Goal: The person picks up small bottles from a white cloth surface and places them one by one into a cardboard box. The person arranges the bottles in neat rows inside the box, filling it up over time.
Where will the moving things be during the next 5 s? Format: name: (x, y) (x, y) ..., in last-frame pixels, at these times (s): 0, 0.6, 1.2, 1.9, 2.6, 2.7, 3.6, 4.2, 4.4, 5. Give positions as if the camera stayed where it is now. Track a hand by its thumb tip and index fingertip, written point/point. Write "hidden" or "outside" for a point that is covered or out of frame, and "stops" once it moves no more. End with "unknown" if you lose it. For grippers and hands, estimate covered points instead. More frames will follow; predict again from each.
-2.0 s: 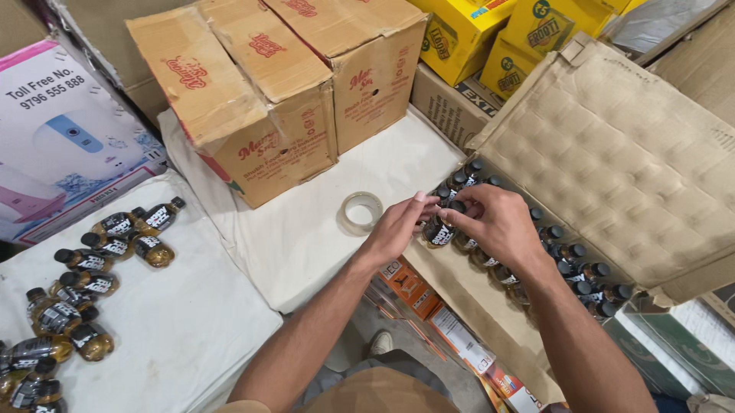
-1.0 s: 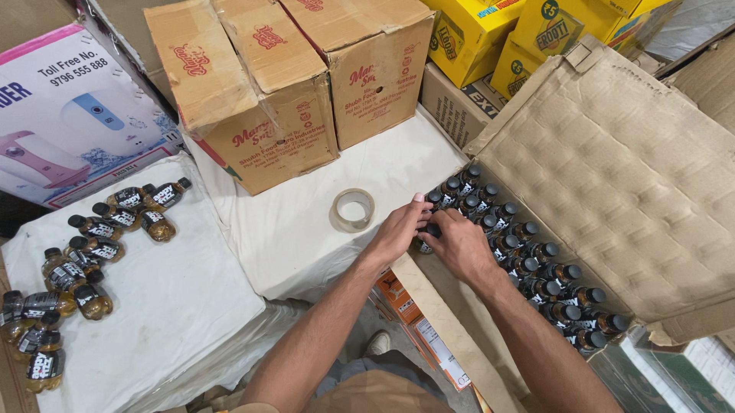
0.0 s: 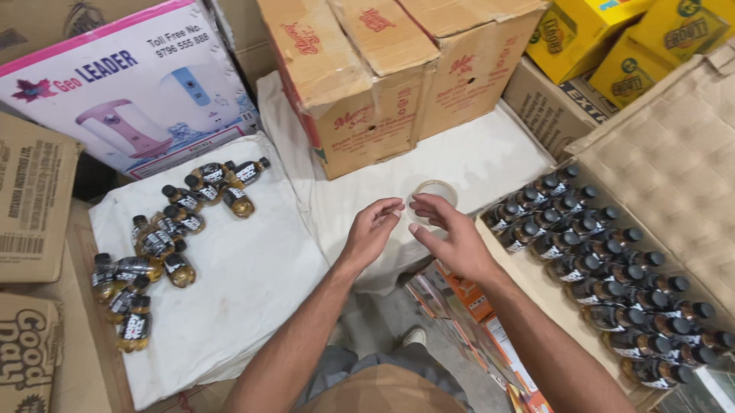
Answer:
small black-capped Appy Fizz bottle: (237, 201) (237, 201) (238, 205) (308, 216) (503, 215) (529, 220) (541, 253) (535, 254) stops
left hand: (398, 213)/(401, 200) (251, 241)/(245, 231) (224, 200)/(227, 209) (300, 228)/(296, 203) (502, 232)/(506, 193) (530, 240)/(534, 200) (572, 219)/(569, 218) (565, 226)/(565, 211) (541, 218)/(542, 190) (373, 210)/(373, 185)
right hand: (413, 231)/(415, 195) (261, 243)/(265, 221) (231, 211)/(244, 201) (295, 230)/(300, 202) (517, 218)/(526, 193) (549, 225)/(558, 203) (544, 259)/(549, 239) (571, 246)/(576, 224) (575, 224)/(588, 190) (391, 217)/(392, 190)

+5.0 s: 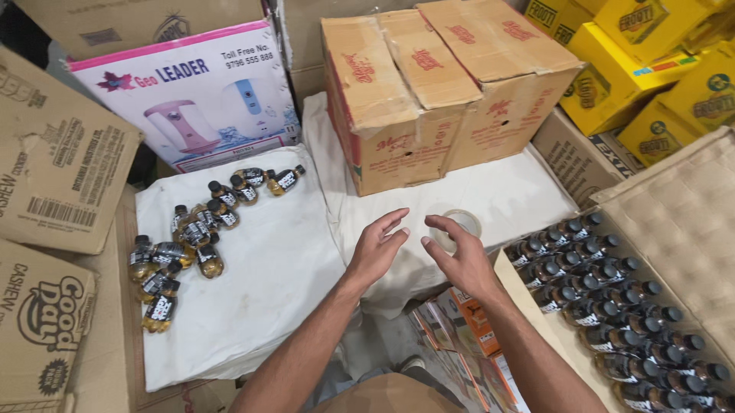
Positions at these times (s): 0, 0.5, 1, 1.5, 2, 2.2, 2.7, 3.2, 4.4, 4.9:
small black-capped Appy Fizz bottle: (285, 180) (285, 180) (287, 179) (293, 189) (307, 195) (322, 193) (402, 221) (535, 272) (578, 322) (579, 322)
left hand: (407, 231)/(409, 209) (304, 224)/(306, 209) (283, 176)/(279, 167) (292, 192)/(281, 179) (303, 198)/(293, 180) (314, 198)/(307, 175) (392, 225)/(395, 195) (532, 286)/(544, 249) (646, 286)/(620, 305) (638, 286)/(618, 305)
right hand: (424, 240)/(426, 215) (308, 220)/(320, 210) (295, 176)/(304, 181) (290, 181)/(301, 179) (300, 199)/(311, 180) (310, 197)/(324, 174) (391, 232)/(414, 204) (564, 280)/(574, 258) (600, 329)/(603, 309) (600, 326)/(604, 308)

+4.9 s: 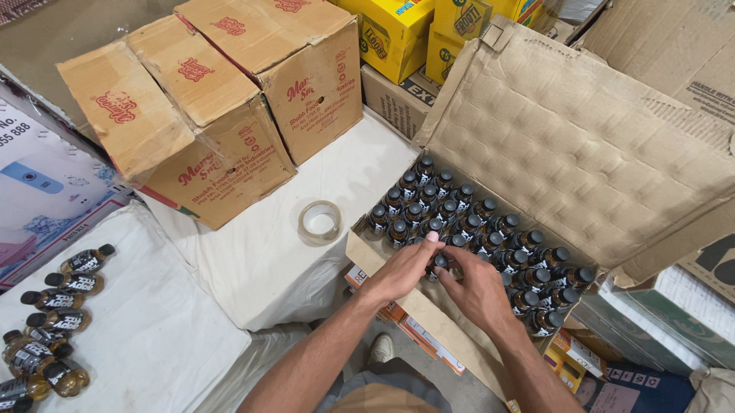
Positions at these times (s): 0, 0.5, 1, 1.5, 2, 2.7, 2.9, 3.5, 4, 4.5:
small black-capped Appy Fizz bottle: (76, 282) (76, 282) (76, 282) (76, 282) (76, 282) (124, 290) (155, 299) (287, 295) (432, 282) (475, 292)
left hand: (432, 229)/(442, 245) (419, 248)/(428, 238) (252, 289)/(263, 263) (120, 343)/(131, 321) outside/(11, 309) (24, 303)/(63, 293) (99, 307)/(115, 290) (271, 297)/(280, 273) (430, 288)/(431, 244) (467, 269)/(471, 269)
right hand: (438, 269)/(441, 249) (433, 256)/(437, 222) (272, 280)/(277, 240) (128, 339)/(134, 307) (69, 308)/(75, 279) (102, 303)/(94, 297) (119, 305)/(118, 290) (250, 290)/(269, 262) (431, 288)/(437, 259) (486, 302)/(486, 276)

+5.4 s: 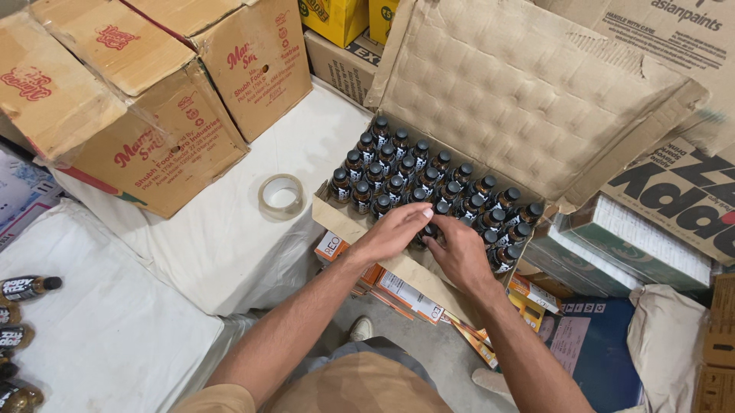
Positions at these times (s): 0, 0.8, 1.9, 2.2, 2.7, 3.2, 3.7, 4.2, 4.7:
small black-capped Appy Fizz bottle: (426, 234) (404, 239) stops
small black-capped Appy Fizz bottle: (25, 287) (25, 287) (25, 287) (25, 287) (25, 287) (83, 282) (178, 288) (273, 266) (436, 249)
left hand: (429, 209)/(431, 204) (368, 218)/(376, 192) (54, 330)/(49, 305) (4, 345)/(7, 326) outside (6, 309)/(40, 291) (149, 313)/(148, 278) (266, 292)/(256, 245) (425, 245)/(439, 219)
right hand: (425, 239)/(426, 217) (399, 200)/(388, 181) (67, 312)/(56, 296) (31, 330)/(32, 309) outside/(22, 264) (65, 304)/(91, 282) (156, 280)/(161, 281) (246, 261)/(264, 240) (441, 241)/(456, 211)

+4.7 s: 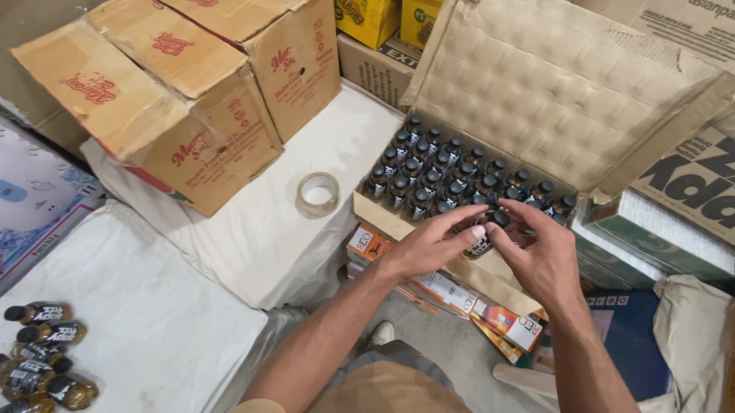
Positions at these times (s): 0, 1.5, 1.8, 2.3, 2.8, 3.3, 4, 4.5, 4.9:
small black-capped Appy Fizz bottle: (28, 375) (28, 375) (28, 375) (28, 375) (28, 375) (28, 375) (32, 374) (80, 344) (184, 284)
left hand: (482, 230)/(488, 207) (504, 223)/(505, 213) (479, 222)/(485, 205) (353, 242)/(363, 213) (223, 303)/(232, 272) (146, 368)/(150, 344) outside/(16, 403) (70, 378)/(45, 367) (159, 311)/(157, 290)
right hand: (492, 228)/(505, 199) (515, 229)/(520, 210) (504, 216)/(503, 199) (399, 225)/(398, 199) (253, 288)/(246, 259) (134, 365)/(130, 340) (31, 410)/(15, 403) (31, 356)/(34, 347) (141, 276)/(153, 275)

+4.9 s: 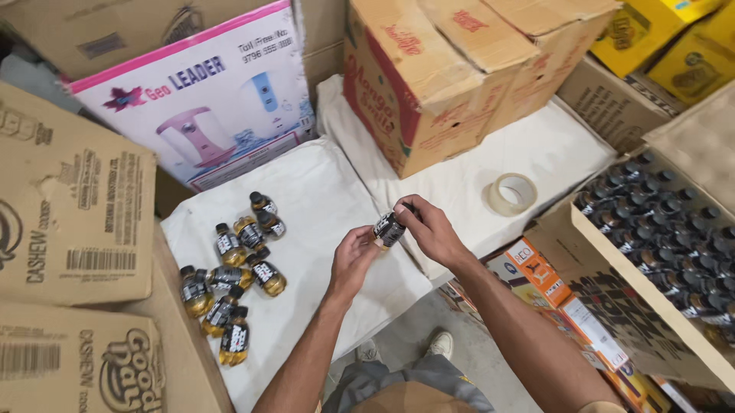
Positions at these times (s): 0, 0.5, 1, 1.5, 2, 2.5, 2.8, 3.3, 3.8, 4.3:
small black-capped Appy Fizz bottle: (389, 228) (529, 261) (703, 301) outside outside (726, 330) (728, 333) (728, 333) (728, 333) hidden
left hand: (382, 242)/(374, 224) (532, 255)/(531, 243) (728, 311)/(721, 281) outside outside outside outside (659, 248)/(654, 257) (463, 242)/(467, 238) (330, 271)/(336, 269)
right hand: (399, 208)/(396, 210) (566, 230)/(550, 237) outside outside outside outside outside (679, 282)/(678, 264) (491, 252)/(483, 237) (342, 270)/(333, 260)

